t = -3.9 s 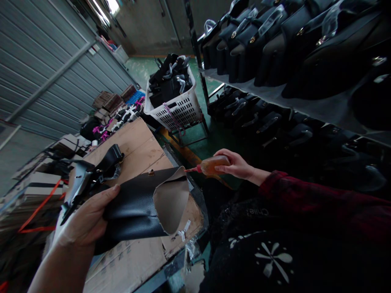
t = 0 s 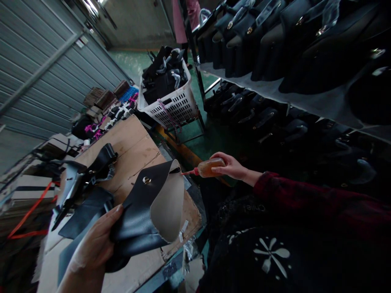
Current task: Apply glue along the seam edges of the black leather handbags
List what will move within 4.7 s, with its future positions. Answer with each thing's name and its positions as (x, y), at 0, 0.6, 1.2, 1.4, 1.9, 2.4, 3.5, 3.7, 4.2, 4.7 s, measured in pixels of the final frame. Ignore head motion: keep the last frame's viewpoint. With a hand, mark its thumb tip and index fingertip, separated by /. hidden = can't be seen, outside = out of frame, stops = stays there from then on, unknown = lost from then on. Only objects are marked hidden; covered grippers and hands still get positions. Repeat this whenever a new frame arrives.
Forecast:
black leather handbag with gold clasp: (148, 211) (149, 210) (151, 211) (151, 212) (154, 213) (158, 213) (160, 213) (161, 214) (170, 205) (171, 204)
glue squeeze bottle with red nozzle: (208, 168) (209, 166) (207, 166) (206, 165) (211, 168) (208, 169) (214, 181) (215, 186) (222, 175) (216, 166)
left hand: (132, 211)/(127, 208) (135, 215)/(135, 209) (134, 215)/(137, 211) (136, 215)/(135, 211) (140, 218)/(141, 212) (144, 222)/(144, 217) (147, 224)/(149, 219) (148, 225)/(147, 220) (158, 216)/(159, 211) (160, 218)/(161, 212)
right hand: (211, 170)/(211, 160) (212, 168)/(212, 160) (209, 168)/(209, 159) (208, 167)/(208, 159) (213, 169)/(212, 161) (210, 168)/(210, 163) (216, 179)/(213, 174) (218, 184)/(215, 179) (226, 173)/(223, 167) (219, 164)/(218, 159)

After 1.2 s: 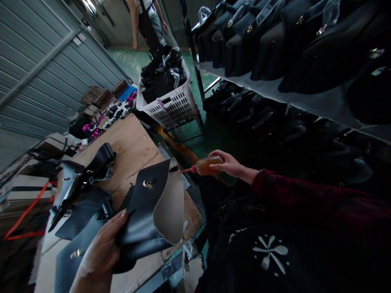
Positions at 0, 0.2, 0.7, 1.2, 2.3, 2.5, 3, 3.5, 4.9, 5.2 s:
black leather handbag with gold clasp: (150, 212) (151, 212) (154, 213) (157, 213) (159, 214) (160, 214) (169, 205) stops
glue squeeze bottle with red nozzle: (206, 165) (206, 165) (211, 168) (208, 169) (213, 181) (215, 186) (222, 175) (216, 166) (225, 181) (223, 177)
left hand: (133, 216)/(136, 211) (135, 216)/(134, 212) (139, 219)/(140, 212) (143, 222)/(144, 218) (146, 225)/(148, 219) (147, 225)/(147, 220) (157, 216)/(158, 211) (160, 218)/(161, 212) stops
right hand: (209, 167)/(209, 159) (208, 166)/(208, 158) (212, 168)/(212, 161) (210, 168)/(210, 162) (215, 179)/(213, 173) (217, 184)/(215, 178) (226, 173)/(222, 166) (219, 163)/(217, 158) (227, 178)/(222, 172) (226, 174)/(222, 169)

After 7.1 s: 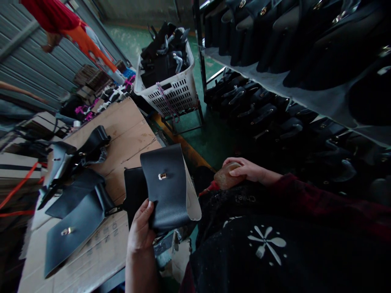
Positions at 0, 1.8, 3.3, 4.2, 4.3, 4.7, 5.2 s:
black leather handbag with gold clasp: (166, 188) (118, 178) (155, 183) stops
glue squeeze bottle with red nozzle: (226, 177) (232, 167) (215, 163) (216, 164) (216, 161) (214, 165) (213, 165)
left hand: (156, 200)/(158, 198) (73, 184)/(79, 176) (140, 198)/(138, 194) stops
right hand: (230, 174)/(225, 168) (237, 158)/(225, 157) (219, 161)/(217, 156) (220, 162)/(217, 158) (220, 160)/(217, 155) (217, 163)/(215, 158) (217, 163)/(214, 159)

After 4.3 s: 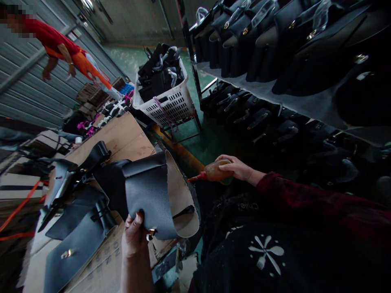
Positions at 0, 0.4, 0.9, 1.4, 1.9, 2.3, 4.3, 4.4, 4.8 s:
black leather handbag with gold clasp: (156, 195) (156, 195) (156, 195) (155, 196) (156, 196) (157, 196) (128, 205) (135, 207) (148, 211)
glue squeeze bottle with red nozzle: (216, 171) (214, 174) (213, 175) (221, 189) (218, 185) (221, 191) hidden (226, 180) (221, 174)
left hand: (141, 214)/(138, 209) (142, 214)/(139, 210) (142, 213)/(138, 209) (142, 213)/(140, 207) (142, 212)/(140, 207) (143, 211)/(140, 205) (101, 219)/(112, 212) (116, 222)/(124, 214) (131, 231)/(132, 220)
right hand: (219, 169)/(216, 164) (216, 172)/(214, 167) (217, 173)/(214, 168) (224, 185)/(218, 180) (223, 182)/(219, 176) (226, 187)/(220, 182) unknown

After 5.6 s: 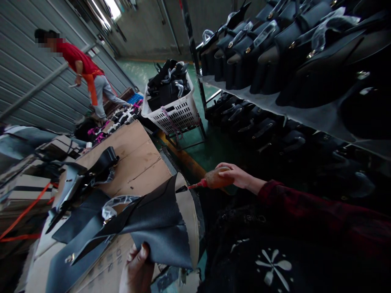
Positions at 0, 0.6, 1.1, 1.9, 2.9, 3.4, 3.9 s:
left hand: (145, 244)/(147, 236) (147, 245)/(148, 237) (147, 247)/(145, 242) stops

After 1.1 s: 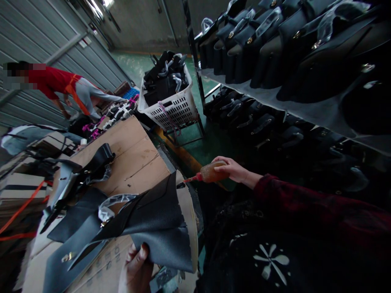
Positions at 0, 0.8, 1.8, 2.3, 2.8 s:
right hand: (215, 170)/(214, 165) (215, 173)/(214, 168) (217, 174)/(214, 168) (219, 177)/(217, 172) (218, 173)/(216, 167)

